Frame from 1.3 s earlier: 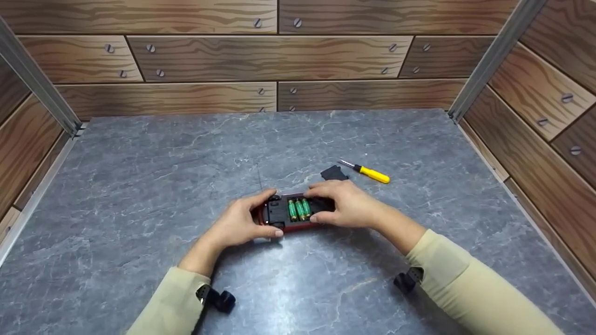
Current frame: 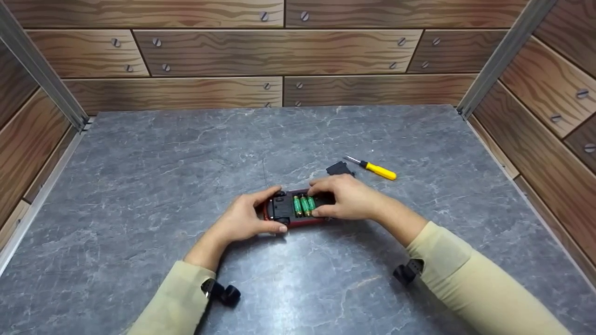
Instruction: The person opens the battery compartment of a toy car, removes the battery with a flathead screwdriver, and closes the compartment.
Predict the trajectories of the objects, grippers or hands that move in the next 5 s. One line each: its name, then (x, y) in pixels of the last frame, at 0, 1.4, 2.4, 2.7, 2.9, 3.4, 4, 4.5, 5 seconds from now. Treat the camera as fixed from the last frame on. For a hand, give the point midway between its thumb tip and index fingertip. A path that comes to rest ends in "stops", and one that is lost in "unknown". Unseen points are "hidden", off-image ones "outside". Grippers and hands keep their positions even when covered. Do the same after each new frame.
green AA battery: (312, 204) (311, 205) (312, 204) (321, 195) (332, 186) (356, 182) (366, 194) (371, 197) (372, 199)
right hand: (319, 208) (318, 208) (321, 210) (328, 200) (338, 193) (361, 187) (371, 201) (376, 203) (376, 203)

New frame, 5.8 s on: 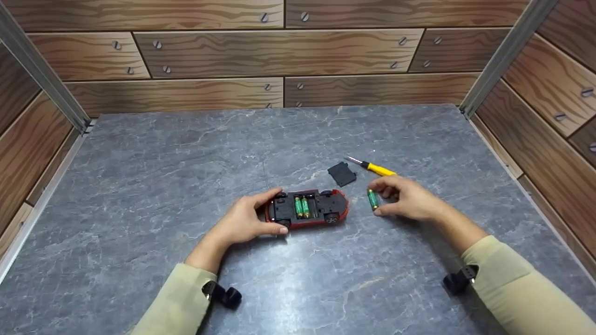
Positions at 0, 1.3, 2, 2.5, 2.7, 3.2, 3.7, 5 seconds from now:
right hand: (377, 204) (366, 187) (320, 203) (314, 210) stops

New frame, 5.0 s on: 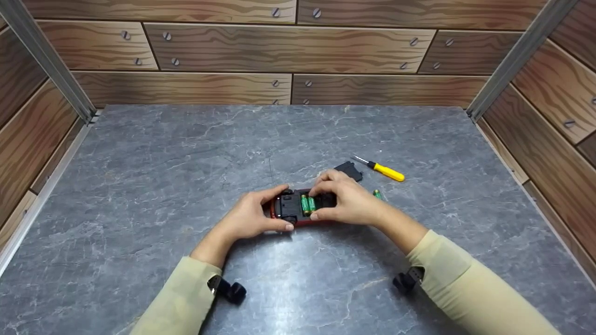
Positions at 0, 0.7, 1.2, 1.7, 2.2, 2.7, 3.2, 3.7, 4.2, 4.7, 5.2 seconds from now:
green AA battery: (312, 204) (326, 196) (361, 188) (382, 192) (389, 193) (389, 197) stops
right hand: (318, 211) (331, 201) (366, 195) (386, 196) (393, 198) (394, 201) (392, 204) (390, 204) (390, 203) (392, 201) (374, 195)

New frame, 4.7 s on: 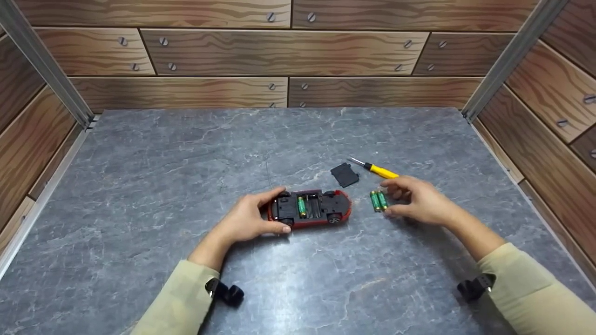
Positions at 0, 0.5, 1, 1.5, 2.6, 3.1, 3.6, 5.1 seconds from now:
right hand: (388, 202) (370, 196) (330, 199) (312, 207) (310, 211) stops

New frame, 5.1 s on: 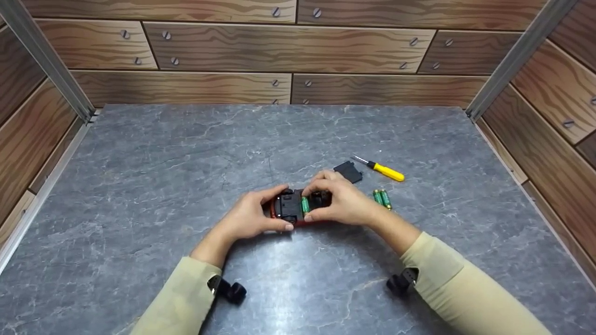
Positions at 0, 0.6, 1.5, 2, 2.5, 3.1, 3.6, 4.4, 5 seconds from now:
green AA battery: (305, 205) (333, 190) (386, 188) (395, 194) (394, 198) stops
right hand: (312, 211) (338, 196) (390, 193) (398, 199) (397, 202) (397, 202) (395, 190) (360, 177) (354, 177)

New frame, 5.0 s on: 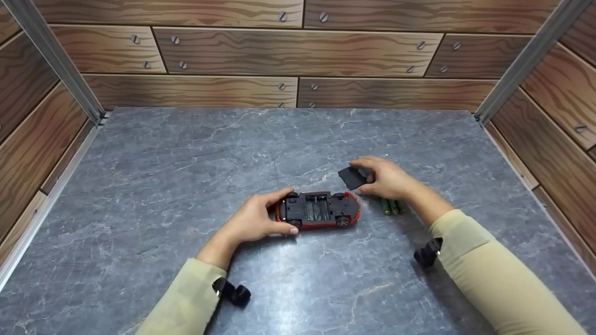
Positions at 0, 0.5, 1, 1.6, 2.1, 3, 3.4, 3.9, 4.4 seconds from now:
black plastic battery cover: (352, 178) (351, 179) (351, 180) (355, 175) (352, 181) (328, 204) (322, 206) (319, 206) (317, 206)
right hand: (360, 181) (361, 181) (362, 182) (367, 181) (364, 190) (341, 212) (334, 214) stops

